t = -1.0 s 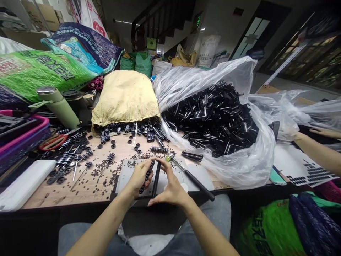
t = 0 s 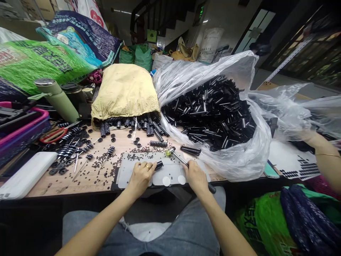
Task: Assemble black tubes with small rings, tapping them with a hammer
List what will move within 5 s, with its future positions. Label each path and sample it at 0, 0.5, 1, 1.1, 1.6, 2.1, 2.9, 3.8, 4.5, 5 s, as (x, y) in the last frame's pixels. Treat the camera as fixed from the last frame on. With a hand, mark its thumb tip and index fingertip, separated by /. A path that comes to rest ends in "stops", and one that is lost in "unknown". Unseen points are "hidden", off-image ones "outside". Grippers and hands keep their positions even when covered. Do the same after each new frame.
small hammer with green head: (190, 169) (176, 182) (183, 172) (186, 171) (196, 170) (196, 170) (196, 170) (196, 170) (196, 170) (186, 179)
roll of small black rings: (153, 169) (149, 172) (159, 193) (162, 205) hidden hidden hidden hidden hidden hidden
glossy black tube: (156, 166) (148, 169) (159, 191) (162, 204) hidden hidden hidden hidden hidden hidden
roll of small black rings: hidden hidden hidden hidden hidden (145, 159) (145, 155) (153, 174) (158, 168) (155, 166)
glossy black tube: (190, 151) (190, 151) (190, 151) (190, 151) (190, 151) (189, 147) (170, 171) (157, 173) (161, 165) (158, 164)
left hand: (152, 170)/(158, 163) (166, 182)/(164, 163) (165, 168)/(166, 163) (154, 144)/(153, 145) (147, 140)/(145, 142) (147, 161)/(145, 153) (149, 156)/(150, 147) (159, 157)/(161, 157) (160, 170)/(163, 160) (150, 170)/(160, 163)
right hand: (185, 166)/(187, 168) (173, 178)/(169, 183) (181, 168)/(184, 174) (182, 167)/(186, 172) (197, 156)/(194, 154) (194, 149)/(192, 152) (165, 181)/(172, 157) (152, 195)/(162, 155) (161, 176)/(165, 157) (184, 175)/(182, 180)

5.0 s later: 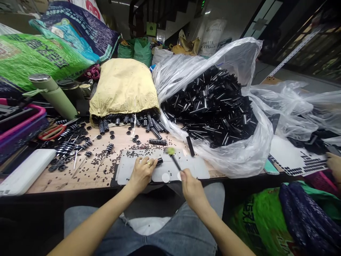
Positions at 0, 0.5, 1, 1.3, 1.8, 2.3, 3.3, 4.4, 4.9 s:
small hammer with green head: (184, 176) (161, 185) (183, 161) (187, 159) (188, 163) (188, 163) (188, 163) (188, 163) (191, 164)
roll of small black rings: (155, 164) (152, 166) (160, 185) (160, 201) hidden hidden hidden hidden hidden
glossy black tube: (157, 161) (153, 164) (162, 183) (161, 200) hidden hidden hidden hidden hidden
roll of small black rings: hidden hidden hidden hidden (141, 160) (148, 157) (151, 175) (157, 171) (157, 165)
glossy black tube: (191, 146) (191, 146) (191, 146) (191, 146) (182, 146) (152, 166) (155, 174) (159, 170) (161, 163)
left hand: (150, 167)/(159, 161) (158, 173)/(162, 160) (149, 134)/(146, 133) (149, 130)/(147, 132) (150, 164)/(149, 163) (158, 156)/(155, 157) (157, 160)/(159, 159) (161, 165)/(163, 159) (152, 167)/(161, 161)
right hand: (183, 172)/(182, 177) (158, 181)/(160, 187) (180, 158)/(183, 160) (181, 159)/(182, 160) (189, 151)/(185, 150) (151, 174)/(157, 146) (146, 195)/(158, 156) (154, 181)/(161, 155) (186, 164)/(188, 166)

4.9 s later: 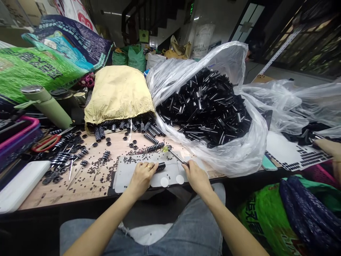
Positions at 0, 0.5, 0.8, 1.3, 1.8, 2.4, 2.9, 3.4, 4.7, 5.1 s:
small hammer with green head: (188, 166) (185, 176) (165, 185) (192, 178) (194, 169) (194, 169) (194, 169) (194, 169) (194, 171) (183, 181)
roll of small black rings: (155, 147) (155, 147) (155, 147) (155, 147) (157, 146) (144, 156) (148, 161) (142, 169) (154, 168) (153, 167)
glossy black tube: hidden hidden hidden hidden hidden (194, 148) (163, 165) (156, 164) stops
left hand: (150, 171)/(159, 164) (171, 189)/(165, 164) (164, 184)/(164, 165) (156, 172)/(162, 166) (148, 145)/(153, 144) (138, 145)/(144, 146) (160, 163)/(156, 161) (148, 155)/(151, 155) (154, 170)/(161, 163) (152, 171)/(160, 163)
right hand: (184, 165)/(187, 168) (187, 177)/(182, 181) (163, 182)/(164, 189) (191, 177)/(191, 185) (197, 145)/(198, 143) (191, 148)/(190, 149) (171, 154)/(174, 158) (152, 181)/(157, 146) (175, 168)/(179, 159) (184, 177)/(184, 183)

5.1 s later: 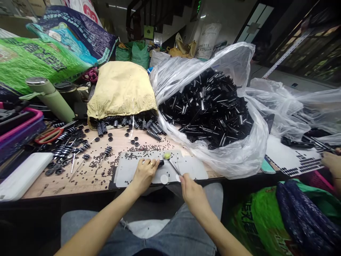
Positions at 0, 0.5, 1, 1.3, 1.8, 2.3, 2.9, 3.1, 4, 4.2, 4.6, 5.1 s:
small hammer with green head: (183, 179) (164, 182) (191, 166) (192, 171) (192, 171) (192, 171) (192, 171) (192, 171) (192, 171) (192, 170) (189, 182) (173, 181)
roll of small black rings: hidden hidden (156, 135) (158, 138) (148, 149) (148, 158) (150, 173) (151, 175) (160, 169) (159, 168) (158, 168) (153, 168)
glossy black tube: hidden hidden hidden (190, 139) (156, 151) (162, 157) (155, 172) (154, 174) (163, 166) (162, 166) (162, 166) (153, 165)
left hand: (153, 168)/(161, 161) (160, 173)/(163, 161) (158, 139)/(160, 137) (161, 140)/(161, 139) (159, 148)/(154, 151) (155, 159)/(154, 150) (154, 157)/(158, 158) (157, 159)/(160, 161) (159, 173)/(165, 164) (156, 171)/(162, 165) (162, 175)/(164, 164) (165, 173)/(166, 160)
right hand: (184, 176)/(184, 182) (160, 180)/(161, 186) (191, 158)/(191, 159) (192, 138)/(191, 136) (162, 162)/(165, 148) (161, 157)/(165, 148) (151, 192)/(156, 154) (150, 196)/(155, 155) (170, 174)/(174, 159) (188, 168)/(190, 170) (189, 182)/(188, 190) (174, 179)/(173, 186)

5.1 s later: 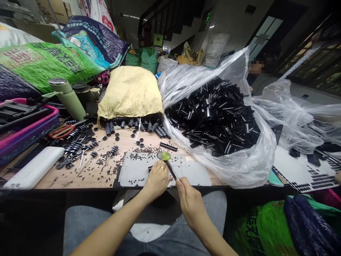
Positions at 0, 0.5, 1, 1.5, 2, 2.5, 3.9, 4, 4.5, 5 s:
small hammer with green head: (178, 183) (189, 176) (192, 178) (192, 178) (192, 178) (192, 178) (186, 181) (181, 180) (182, 171) (189, 174)
roll of small black rings: hidden hidden (149, 156) (145, 161) (147, 153) (153, 171) (158, 169) (153, 170) (165, 180) hidden
glossy black tube: hidden hidden hidden (158, 174) (168, 172) (157, 175) (159, 168) (153, 168) (167, 178) hidden
left hand: (168, 176)/(169, 164) (156, 130)/(152, 128) (145, 161)/(144, 155) (161, 173)/(160, 180) (148, 155)/(150, 146) (156, 155)/(159, 155) (163, 178)/(165, 165) (168, 186)/(165, 166) (165, 176)/(169, 171) (160, 134)/(162, 136)
right hand: (178, 182)/(176, 190) (183, 174)/(186, 178) (191, 147)/(187, 146) (154, 190)/(160, 159) (161, 184)/(170, 160) (151, 199)/(163, 156) (183, 180)/(181, 188) (178, 179)/(173, 185) (180, 169)/(182, 175) (184, 157)/(183, 157)

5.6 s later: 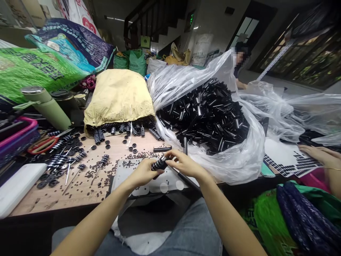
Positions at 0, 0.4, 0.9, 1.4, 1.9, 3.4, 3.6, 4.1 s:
roll of small black rings: (158, 165) (147, 181) (148, 183) (149, 182) (152, 174) (159, 227) hidden hidden
glossy black tube: (167, 158) (161, 175) (155, 187) (152, 180) (155, 172) (159, 225) hidden hidden
roll of small black rings: hidden hidden hidden hidden hidden (155, 134) (157, 135) (149, 148)
glossy black tube: (163, 149) (163, 149) (163, 149) (163, 149) (163, 149) (163, 149) (163, 149) (158, 162)
left hand: (165, 170)/(161, 173) (155, 166)/(156, 160) (152, 166)/(156, 166) (154, 169)/(157, 166) (149, 178)/(157, 171) (154, 153)/(155, 153) (156, 135)/(159, 136) (156, 151)/(155, 151)
right hand: (166, 165)/(164, 158) (154, 196)/(162, 157) (147, 218)/(157, 167) (148, 198)/(154, 165) (179, 173)/(179, 176) (176, 170)/(180, 173) (178, 158)/(174, 156) (166, 155)/(166, 159)

